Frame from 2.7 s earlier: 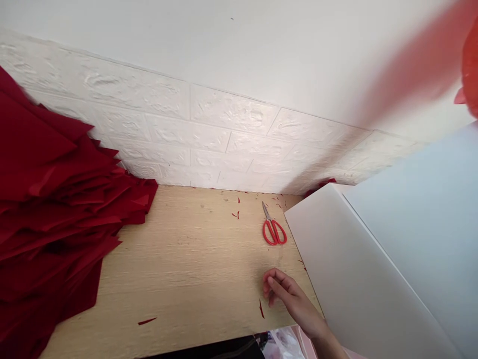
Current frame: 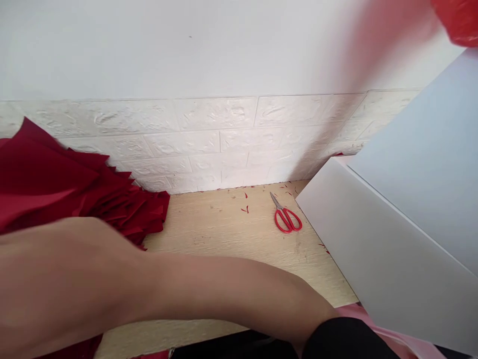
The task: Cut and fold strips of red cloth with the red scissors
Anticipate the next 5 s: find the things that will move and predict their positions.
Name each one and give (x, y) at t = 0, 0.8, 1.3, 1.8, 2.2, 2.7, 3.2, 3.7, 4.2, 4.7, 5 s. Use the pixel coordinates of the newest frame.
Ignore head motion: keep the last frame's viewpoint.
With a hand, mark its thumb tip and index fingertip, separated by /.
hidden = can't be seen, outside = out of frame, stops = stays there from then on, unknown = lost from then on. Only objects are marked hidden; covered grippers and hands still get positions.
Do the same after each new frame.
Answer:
long red cloth strip: hidden (189, 255) (233, 247) (247, 252) (231, 217) (222, 214) (224, 216) (222, 217) (221, 218) (223, 220) (219, 219)

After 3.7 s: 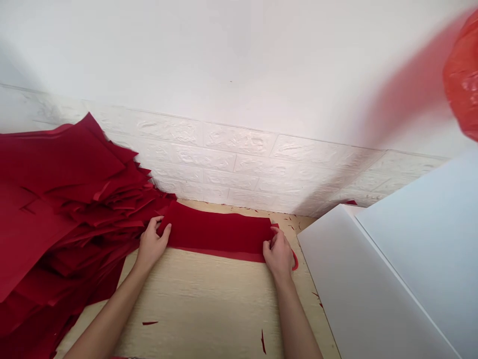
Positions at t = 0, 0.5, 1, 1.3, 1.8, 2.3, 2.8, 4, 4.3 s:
left hand: (170, 225)/(165, 219) (165, 222)/(161, 218) (165, 225)/(161, 217) (161, 225)/(156, 215) (164, 224)/(158, 215) (167, 224)/(158, 215) (163, 223)/(159, 216) (167, 223)/(161, 216) (157, 223)/(152, 212)
right hand: (270, 242)/(271, 229) (272, 243)/(269, 235) (272, 245)/(270, 237) (270, 249)/(269, 241) (270, 247)/(269, 237) (272, 241)/(274, 236) (274, 241)/(276, 237) (276, 238)/(278, 233) (272, 239)/(274, 234)

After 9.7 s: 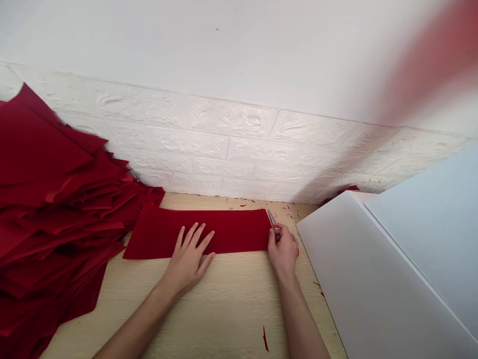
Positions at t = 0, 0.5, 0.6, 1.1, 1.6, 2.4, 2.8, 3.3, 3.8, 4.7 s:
left hand: (212, 252)/(214, 232) (211, 252)/(214, 231) (211, 251)/(214, 230) (185, 228)/(185, 212) (186, 231)/(185, 213) (186, 230)/(185, 212) (187, 232)/(185, 212) (189, 235)/(185, 213) (180, 232)/(173, 211) (163, 235)/(149, 214)
right hand: (273, 230)/(271, 228) (273, 231)/(271, 227) (272, 231)/(271, 227) (272, 231)/(270, 227) (273, 232)/(270, 227) (272, 233)/(270, 228) (237, 218)/(240, 208) (242, 222)/(247, 210) stops

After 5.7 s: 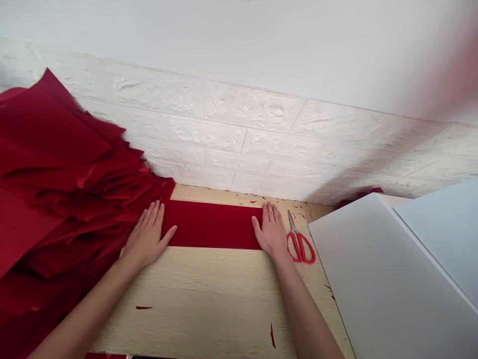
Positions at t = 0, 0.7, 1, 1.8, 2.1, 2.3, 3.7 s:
long red cloth strip: (210, 225) (209, 225) (208, 226) (207, 225) (205, 226) (206, 227) (219, 248)
left hand: (173, 227)/(160, 205) (175, 227)/(169, 205) (177, 236)/(185, 233) (179, 231)/(178, 234) (177, 231)/(177, 234) (180, 233)/(180, 236) (130, 260)/(149, 259)
right hand: (254, 216)/(264, 204) (254, 217)/(264, 202) (262, 220)/(258, 208) (234, 245)/(235, 239) (222, 249)/(226, 230) (216, 247)/(220, 229) (274, 264)/(277, 270)

